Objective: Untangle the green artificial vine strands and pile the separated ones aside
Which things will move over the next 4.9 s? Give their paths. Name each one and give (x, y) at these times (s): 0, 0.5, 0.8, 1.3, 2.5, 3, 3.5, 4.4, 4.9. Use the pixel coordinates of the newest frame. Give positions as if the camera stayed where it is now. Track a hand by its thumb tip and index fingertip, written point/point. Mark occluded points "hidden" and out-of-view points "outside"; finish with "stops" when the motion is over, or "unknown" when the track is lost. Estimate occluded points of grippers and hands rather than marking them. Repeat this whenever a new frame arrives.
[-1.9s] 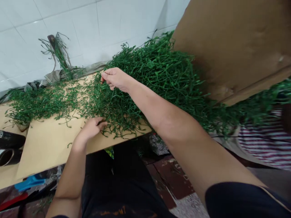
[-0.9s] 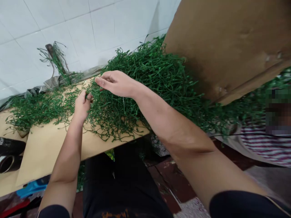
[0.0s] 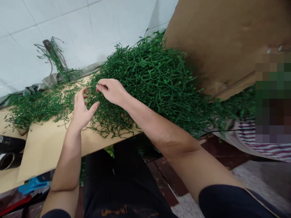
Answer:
green artificial vine strand: (98, 86) (98, 94) (102, 92) (92, 60) hidden hidden hidden hidden hidden
green artificial vine strand: hidden hidden hidden hidden hidden hidden (112, 101) (100, 104) (111, 102)
left hand: (96, 104)/(91, 93) (101, 100)/(97, 111) (103, 105)/(100, 118) (97, 108)/(98, 123) (85, 103)/(89, 105) (88, 100)/(88, 104) (87, 103)/(85, 104) (97, 103)/(99, 107) (113, 119)/(112, 128)
right hand: (96, 86)/(99, 94) (97, 81)/(97, 87) (103, 70)/(102, 78) (106, 62)/(103, 67) (90, 102)/(95, 103) (93, 107)/(95, 109) (100, 90)/(103, 94) (96, 95)/(101, 100) (110, 81)/(111, 87)

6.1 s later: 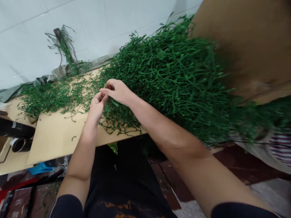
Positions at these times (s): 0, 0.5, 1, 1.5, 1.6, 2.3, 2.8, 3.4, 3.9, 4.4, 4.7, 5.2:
green artificial vine strand: (109, 97) (105, 93) (107, 92) (105, 94) (104, 91) hidden hidden hidden hidden hidden hidden hidden
green artificial vine strand: hidden hidden hidden hidden hidden (115, 84) (118, 84) (140, 64) (128, 71) (127, 75) (127, 76) (131, 64)
left hand: (112, 92)/(107, 97) (100, 94)/(98, 97) (104, 94)/(104, 100) (105, 95)/(103, 98) (105, 100)/(102, 96) (102, 102)/(104, 105) (104, 102)/(103, 108) (106, 114)/(105, 123) (101, 105)/(99, 106) (98, 97)/(92, 88) (103, 97)/(104, 103) (101, 108)/(102, 109)
right hand: (100, 91)/(107, 91) (104, 97)/(105, 98) (112, 89)/(109, 86) (102, 96)/(103, 96) (103, 91)/(106, 93) (103, 92)/(104, 92) (108, 89)/(108, 92) (128, 66)/(123, 71) (108, 81)/(109, 80) (106, 88)/(109, 85) (108, 84)/(109, 87) (112, 69)/(115, 73)

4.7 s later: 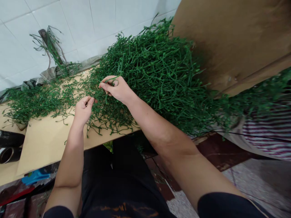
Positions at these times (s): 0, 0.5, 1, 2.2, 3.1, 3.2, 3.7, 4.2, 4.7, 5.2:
green artificial vine strand: (115, 77) (118, 65) (109, 81) (93, 78) (99, 84) (101, 83) (105, 84) (103, 76) (111, 77) (105, 88)
left hand: (94, 98)/(96, 104) (93, 110)/(94, 111) (93, 95)/(92, 98) (85, 109)/(86, 119) (90, 93)/(94, 100) (93, 94)/(95, 104) (95, 99)/(98, 108) (99, 113)/(100, 122) (90, 107)/(93, 112) (90, 108)/(93, 113)
right hand: (97, 85)/(99, 88) (100, 71)/(104, 75) (91, 89)/(95, 90) (84, 84)/(87, 86) (91, 90)/(92, 90) (93, 88)/(94, 89) (93, 87)/(94, 88) (96, 77)/(97, 79) (94, 76)/(95, 80) (85, 103)/(91, 99)

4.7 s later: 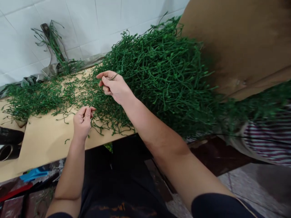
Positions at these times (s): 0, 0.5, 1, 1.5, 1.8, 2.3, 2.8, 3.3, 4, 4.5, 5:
green artificial vine strand: (115, 76) (109, 87) (108, 87) (107, 89) (105, 90) (104, 90) (114, 80) (101, 89) (93, 87) (97, 103) (109, 73)
left hand: (92, 107)/(95, 111) (92, 107)/(94, 112) (90, 107)/(92, 107) (95, 110)/(94, 114) (94, 106)/(93, 109) (89, 105)/(89, 110) (87, 108)/(90, 111) (91, 107)/(89, 111) (90, 107)/(89, 114) (91, 110)/(92, 114) (88, 111)/(90, 116)
right hand: (97, 74)/(97, 79) (88, 102)/(93, 98) (93, 102)/(98, 104) (95, 110)/(98, 108) (89, 110)/(91, 106) (93, 107)/(97, 109) (100, 95)/(100, 97) (92, 108)/(91, 109) (94, 103)/(94, 105) (97, 105)/(97, 105) (105, 83)/(107, 90)

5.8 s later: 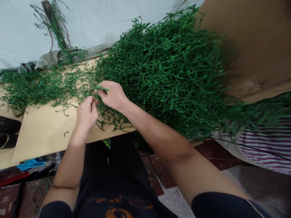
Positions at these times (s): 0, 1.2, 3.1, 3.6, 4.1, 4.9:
large tangled heap of green artificial vines: (167, 70) (167, 70) (160, 79) (159, 77) (158, 73) (159, 75)
green artificial vine strand: (100, 90) (106, 87) hidden hidden hidden hidden
left hand: (95, 102)/(96, 106) (104, 87)/(101, 89) (30, 179)/(34, 182) (30, 185)/(31, 189) (37, 158)/(41, 155) (91, 117)/(88, 108)
right hand: (95, 92)/(97, 96) (102, 92)/(106, 97) (90, 116)/(88, 113) (97, 104)/(96, 102) (110, 105)/(111, 104) (98, 110)/(101, 85)

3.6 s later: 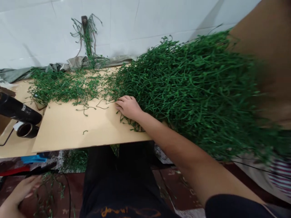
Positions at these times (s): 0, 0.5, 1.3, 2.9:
large tangled heap of green artificial vines: (191, 88) (190, 84) (191, 87) (179, 88)
left hand: (42, 176)/(42, 180) (55, 149)/(58, 148) (110, 119)/(108, 110) (100, 116)/(95, 108)
right hand: (117, 107)/(116, 105) (132, 109)/(132, 108) (118, 112)/(124, 89) (157, 82)/(159, 64)

